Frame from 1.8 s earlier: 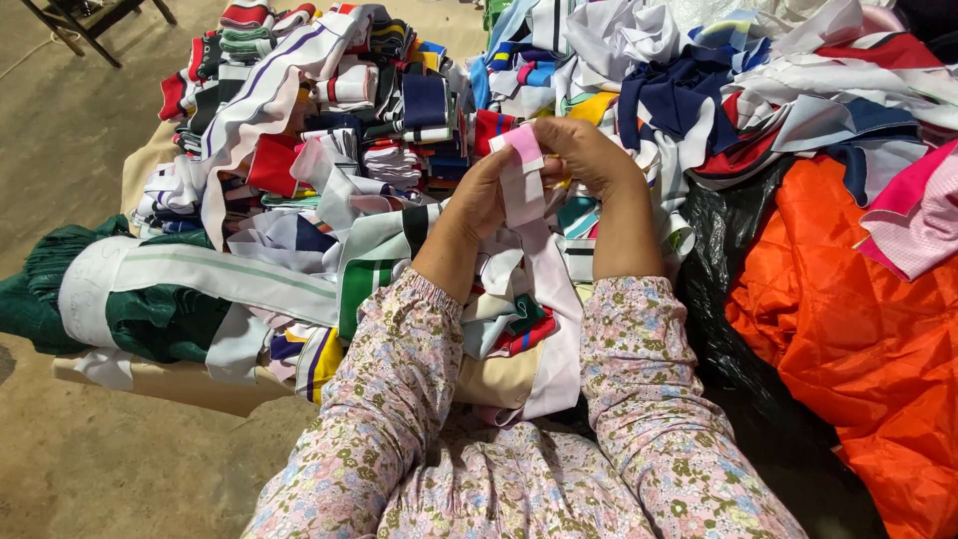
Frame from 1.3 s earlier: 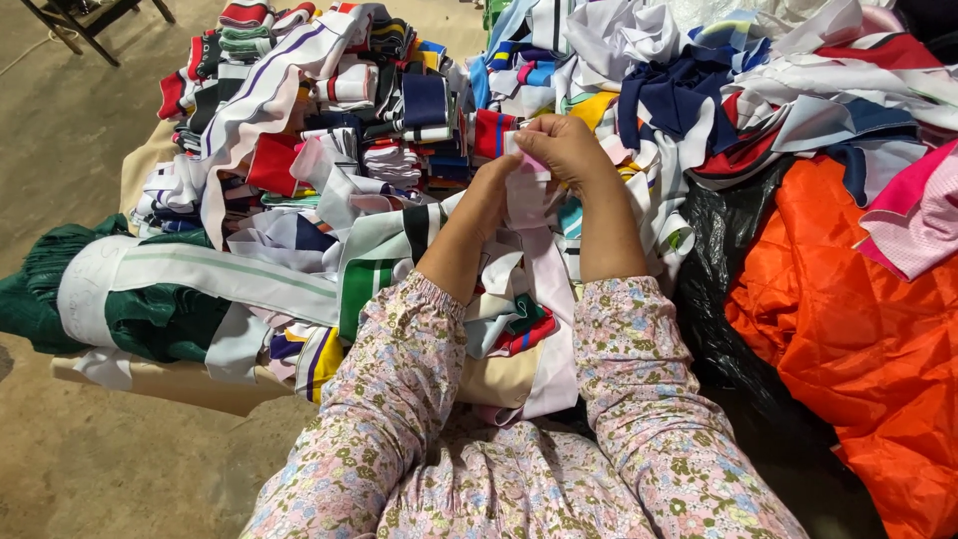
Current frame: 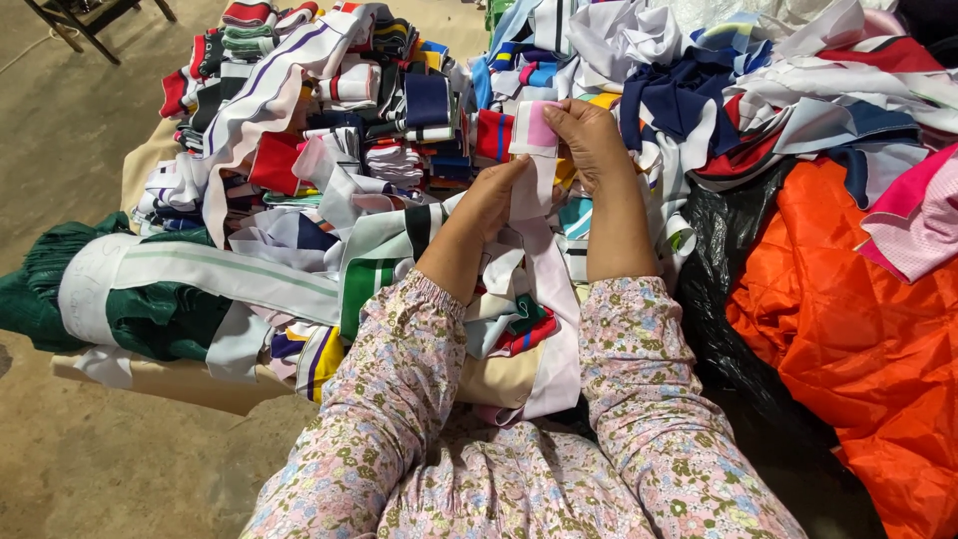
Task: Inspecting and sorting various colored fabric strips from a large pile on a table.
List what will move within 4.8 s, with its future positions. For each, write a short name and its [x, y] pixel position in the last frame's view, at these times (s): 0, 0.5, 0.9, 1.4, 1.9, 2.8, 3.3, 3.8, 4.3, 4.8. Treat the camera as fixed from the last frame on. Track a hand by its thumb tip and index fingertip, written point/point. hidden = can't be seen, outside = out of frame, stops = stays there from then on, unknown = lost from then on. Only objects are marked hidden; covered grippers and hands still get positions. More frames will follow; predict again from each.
left hand: [529, 154]/[542, 169] [518, 152]/[530, 157] [497, 145]/[512, 127] [521, 152]/[485, 99] [524, 143]/[545, 170] [508, 149]/[507, 110] [530, 157]/[537, 161] [522, 149]/[535, 165] [495, 152]/[510, 155] [516, 155]/[506, 114]
right hand: [543, 108]/[541, 114] [524, 147]/[518, 138] [518, 168]/[503, 149] [523, 136]/[517, 134] [530, 120]/[525, 109] [530, 132]/[514, 109] [536, 109]/[532, 111] [515, 141]/[511, 125] [531, 170]/[502, 150] [517, 150]/[513, 150]

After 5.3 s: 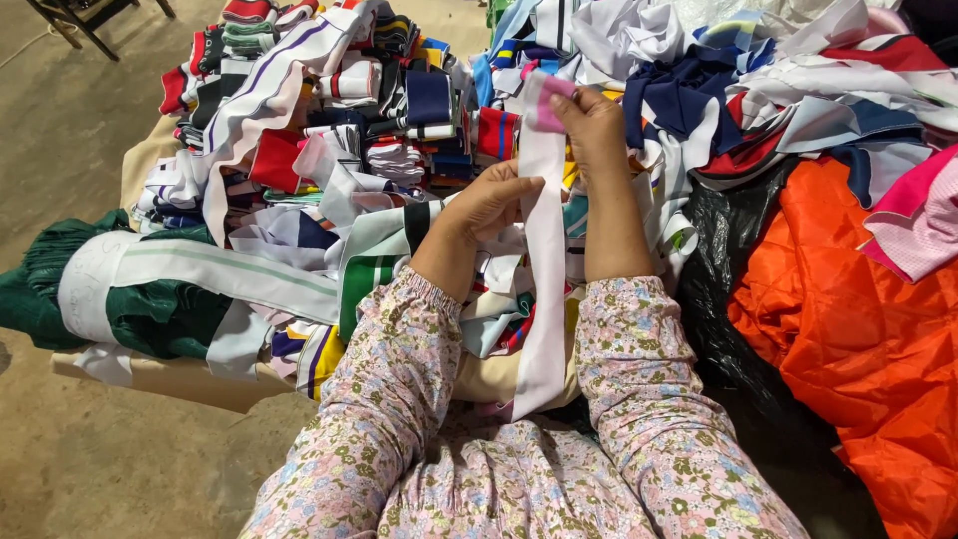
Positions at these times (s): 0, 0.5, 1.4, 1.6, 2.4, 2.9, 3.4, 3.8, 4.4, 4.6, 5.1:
pink and white fabric strip: [545, 228] [535, 228] [531, 243] [529, 237] [534, 223] [527, 233] [524, 239] [523, 234] [524, 222] [521, 222] [521, 237]
left hand: [542, 182]/[547, 174] [527, 152]/[539, 172] [511, 147]/[519, 147] [508, 138]/[515, 127] [534, 161]/[545, 166] [517, 148]/[525, 155] [505, 153]/[515, 145] [509, 133]/[520, 118] [516, 142]/[534, 164] [517, 139]/[537, 159] [497, 128]/[524, 146]
right hand: [549, 100]/[547, 86] [539, 109]/[535, 104] [531, 166]/[505, 145] [526, 124]/[517, 114] [546, 96]/[545, 109] [510, 136]/[507, 129] [535, 168]/[502, 141] [513, 139]/[511, 147] [529, 103]/[529, 116] [523, 112]/[521, 116] [527, 167]/[500, 136]

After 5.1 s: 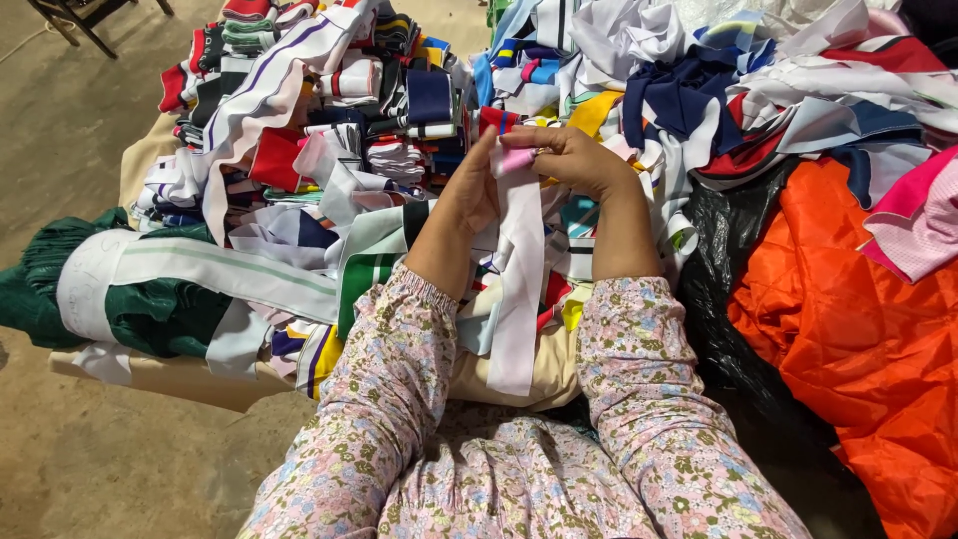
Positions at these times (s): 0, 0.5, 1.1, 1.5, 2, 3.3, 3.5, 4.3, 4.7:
pink and white fabric strip: [522, 237] [523, 231] [531, 201] [527, 207] [535, 206] [527, 192] [529, 182] [526, 154] [520, 164]
left hand: [499, 128]/[526, 145] [518, 139]/[523, 119] [532, 155]/[542, 160] [497, 129]/[526, 148] [510, 145]/[521, 143] [494, 135]/[509, 141] [505, 138]/[515, 138] [522, 144]/[532, 160] [502, 137]/[516, 150]
right hand: [530, 167]/[502, 136] [516, 130]/[511, 150] [542, 93]/[533, 101] [521, 114]/[511, 115] [540, 147]/[513, 104] [529, 159]/[502, 136] [537, 137]/[512, 113] [529, 108]/[520, 97] [517, 148]/[508, 127]

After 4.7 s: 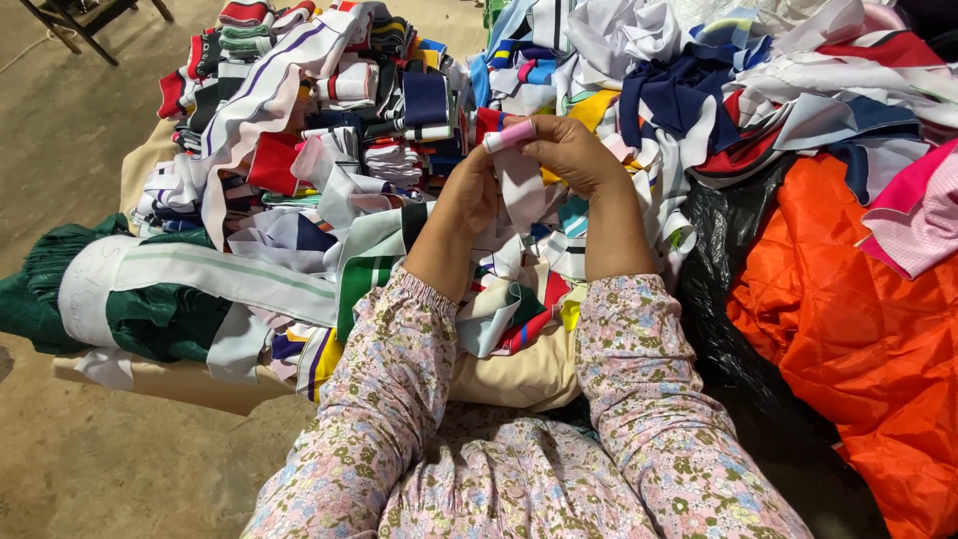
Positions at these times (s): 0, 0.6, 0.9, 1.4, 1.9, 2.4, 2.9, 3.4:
pink and white fabric strip: [516, 165] [513, 144] [522, 137] [511, 151] [502, 144] [530, 113] [496, 117] [496, 123]
left hand: [499, 138]/[513, 150] [510, 137]/[514, 127] [520, 143]/[517, 130] [464, 119]/[518, 141] [504, 147]/[498, 118] [490, 143]/[468, 122] [469, 135]/[450, 95] [483, 138]/[464, 104]
right hand: [513, 149]/[504, 128] [514, 127]/[511, 117] [528, 123]/[525, 108] [515, 146]/[504, 124] [526, 121]/[515, 115] [536, 115]/[535, 110] [501, 122]/[503, 104] [501, 129]/[507, 102]

